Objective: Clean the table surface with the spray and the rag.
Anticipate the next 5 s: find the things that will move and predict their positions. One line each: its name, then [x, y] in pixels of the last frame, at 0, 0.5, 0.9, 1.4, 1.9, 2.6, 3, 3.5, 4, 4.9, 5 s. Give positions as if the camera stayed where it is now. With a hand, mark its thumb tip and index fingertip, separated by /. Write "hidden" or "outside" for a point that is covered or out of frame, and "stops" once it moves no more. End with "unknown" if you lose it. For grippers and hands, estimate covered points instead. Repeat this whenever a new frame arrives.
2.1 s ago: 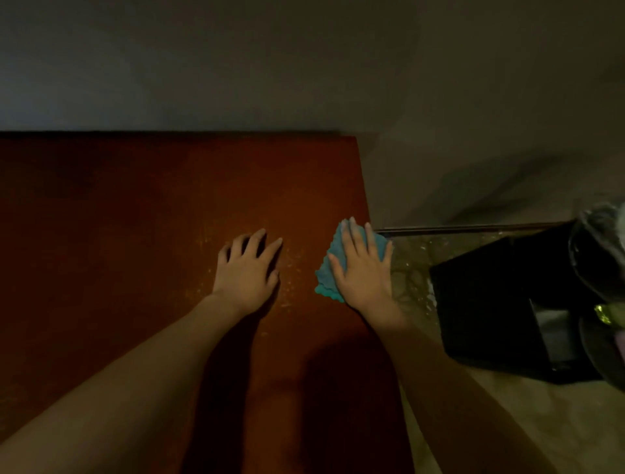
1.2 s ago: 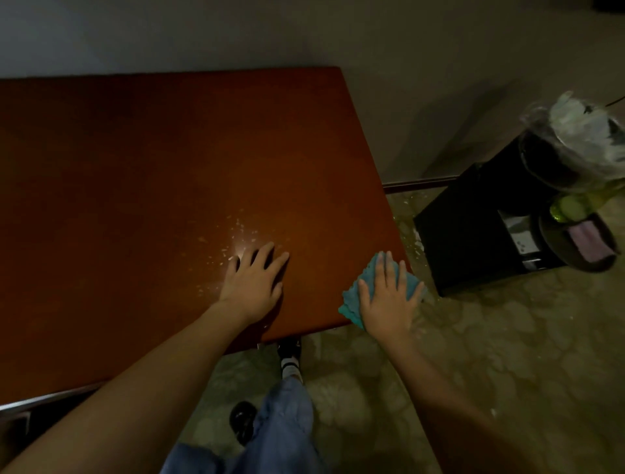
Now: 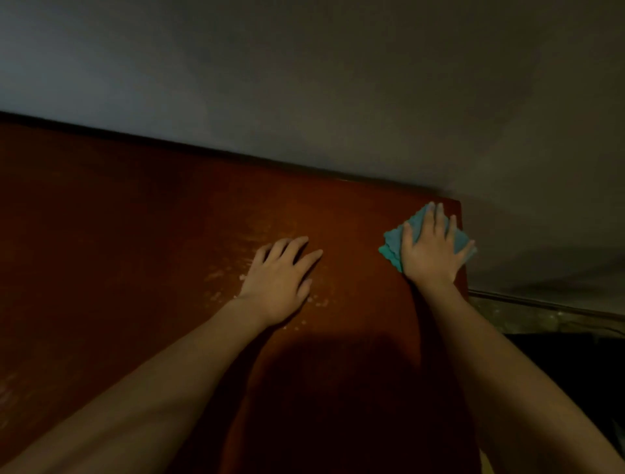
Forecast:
turquoise cleaning rag: [427, 242] [371, 206] [257, 192] [37, 154] outside outside outside [71, 203] [330, 253] [422, 315] [386, 311]
left hand: [313, 271]/[322, 239] [233, 246]/[238, 214] [152, 235]/[161, 201] outside outside outside outside outside [228, 282]/[222, 243] [308, 316]/[310, 275] [279, 312]/[280, 272]
right hand: [408, 223]/[433, 204] [349, 184]/[376, 168] [231, 172]/[260, 152] outside/[32, 112] outside outside outside [30, 192]/[58, 158] [305, 235]/[328, 207] [401, 293]/[431, 270] [363, 290]/[392, 263]

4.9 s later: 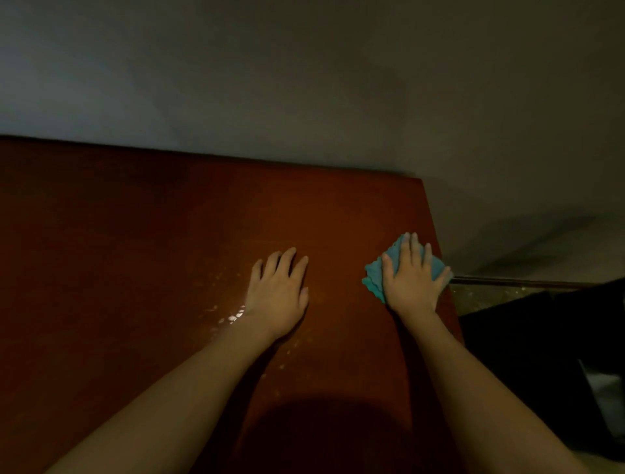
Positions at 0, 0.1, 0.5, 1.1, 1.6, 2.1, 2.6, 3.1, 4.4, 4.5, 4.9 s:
turquoise cleaning rag: [406, 271] [375, 270] [191, 251] outside outside outside outside [234, 253] [311, 296] [263, 291] [14, 274]
left hand: [309, 280]/[305, 246] [283, 278]/[279, 246] [83, 280]/[79, 243] outside outside outside outside [141, 291]/[118, 258] [203, 299]/[196, 260] [149, 303]/[142, 264] outside
right hand: [385, 253]/[407, 232] [354, 254]/[374, 230] [158, 238]/[184, 207] outside outside outside outside [201, 246]/[215, 210] [286, 278]/[313, 251] [237, 275]/[265, 245] outside/[1, 224]

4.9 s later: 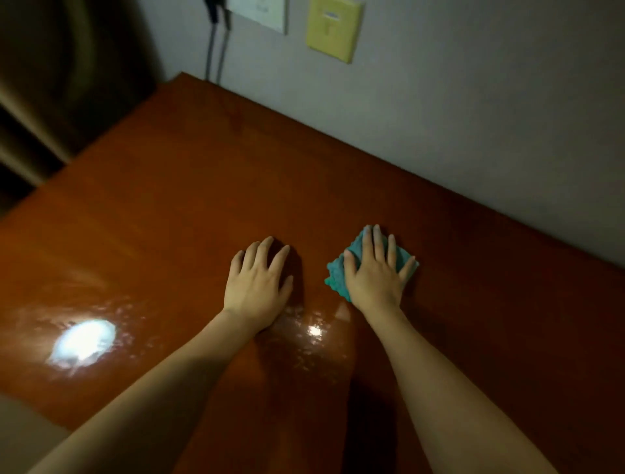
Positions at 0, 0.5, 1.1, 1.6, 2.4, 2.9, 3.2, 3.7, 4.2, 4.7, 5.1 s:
turquoise cleaning rag: [371, 266] [191, 178] [103, 171] [207, 223] [595, 367] outside outside [574, 422] [303, 270] [133, 188] [76, 190]
left hand: [293, 269]/[286, 235] [87, 216]/[74, 187] [41, 225]/[23, 196] [153, 264]/[135, 232] [530, 380]/[511, 337] [623, 433]/[601, 386] outside/[615, 414] [491, 407]/[478, 359] [226, 299]/[212, 261] [46, 234]/[31, 202] [13, 248]/outside
right hand: [348, 248]/[369, 223] [161, 165]/[182, 140] [63, 162]/[74, 134] [173, 215]/[185, 182] [574, 348]/[584, 318] outside outside [554, 397]/[578, 374] [277, 257]/[298, 228] [98, 178]/[120, 150] [33, 185]/[50, 154]

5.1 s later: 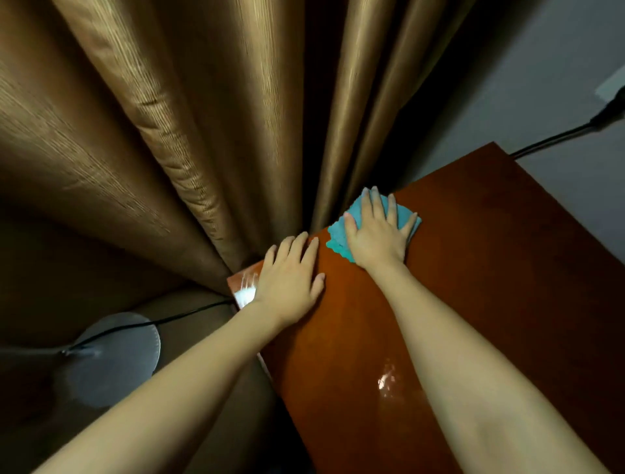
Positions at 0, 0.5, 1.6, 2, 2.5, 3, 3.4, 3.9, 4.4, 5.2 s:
turquoise cleaning rag: [373, 228] [464, 349] outside outside outside outside [530, 435] [416, 269] [353, 244] outside
left hand: [326, 267]/[316, 230] [416, 371]/[398, 320] outside outside outside outside [451, 398]/[454, 352] [361, 288]/[362, 251] [302, 274]/[290, 238] outside
right hand: [349, 211]/[368, 187] [440, 329]/[462, 295] outside outside outside outside [514, 398]/[552, 381] [400, 244]/[433, 228] [330, 224]/[352, 197] outside

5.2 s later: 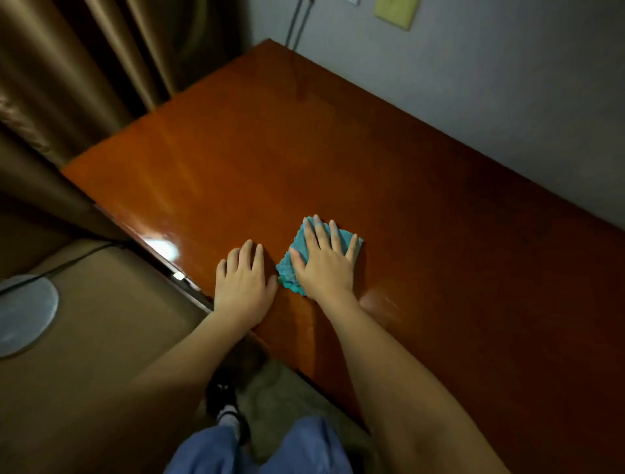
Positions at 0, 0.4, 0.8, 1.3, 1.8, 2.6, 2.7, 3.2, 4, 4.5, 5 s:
turquoise cleaning rag: [318, 258] [490, 365] outside outside [587, 462] [226, 206] [202, 189] [127, 145] [147, 193] [307, 306] outside
left hand: [277, 268]/[258, 238] [435, 358]/[414, 314] [553, 410]/[533, 361] outside [482, 421]/[480, 375] [178, 218]/[171, 197] [158, 211]/[151, 193] [67, 163]/[53, 145] [92, 183]/[79, 166] [251, 267]/[239, 238] [496, 432]/[485, 381]
right hand: [293, 244]/[308, 214] [465, 346]/[483, 312] [618, 428]/outside outside [570, 438]/[589, 405] [201, 194]/[225, 173] [176, 179]/[199, 158] [100, 139]/[118, 116] [117, 189]/[135, 160] [280, 296]/[299, 262] [525, 469]/[551, 430]

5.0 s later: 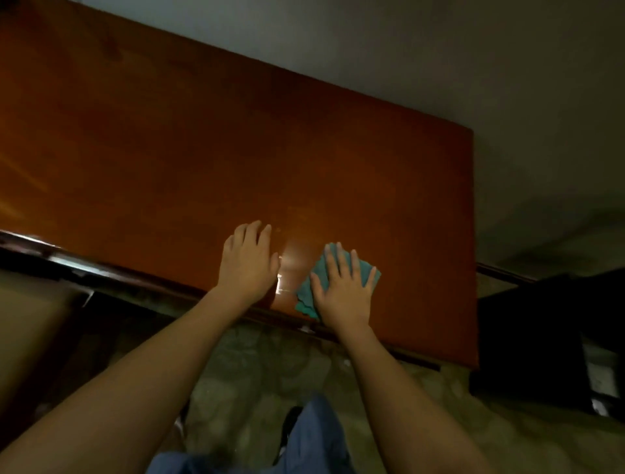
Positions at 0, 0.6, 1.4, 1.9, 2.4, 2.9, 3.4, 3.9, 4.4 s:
turquoise cleaning rag: [337, 282] [457, 337] [191, 251] outside outside outside [140, 240] [383, 312] [447, 324]
left hand: [277, 248]/[268, 219] [369, 291]/[364, 259] [115, 216]/[114, 188] outside outside outside [65, 213]/[61, 188] [333, 284]/[328, 254] [407, 315]/[403, 281]
right hand: [313, 270]/[330, 240] [445, 316]/[469, 300] [163, 241]/[198, 216] outside outside outside [108, 236]/[124, 203] [361, 301]/[375, 268] [427, 308]/[444, 281]

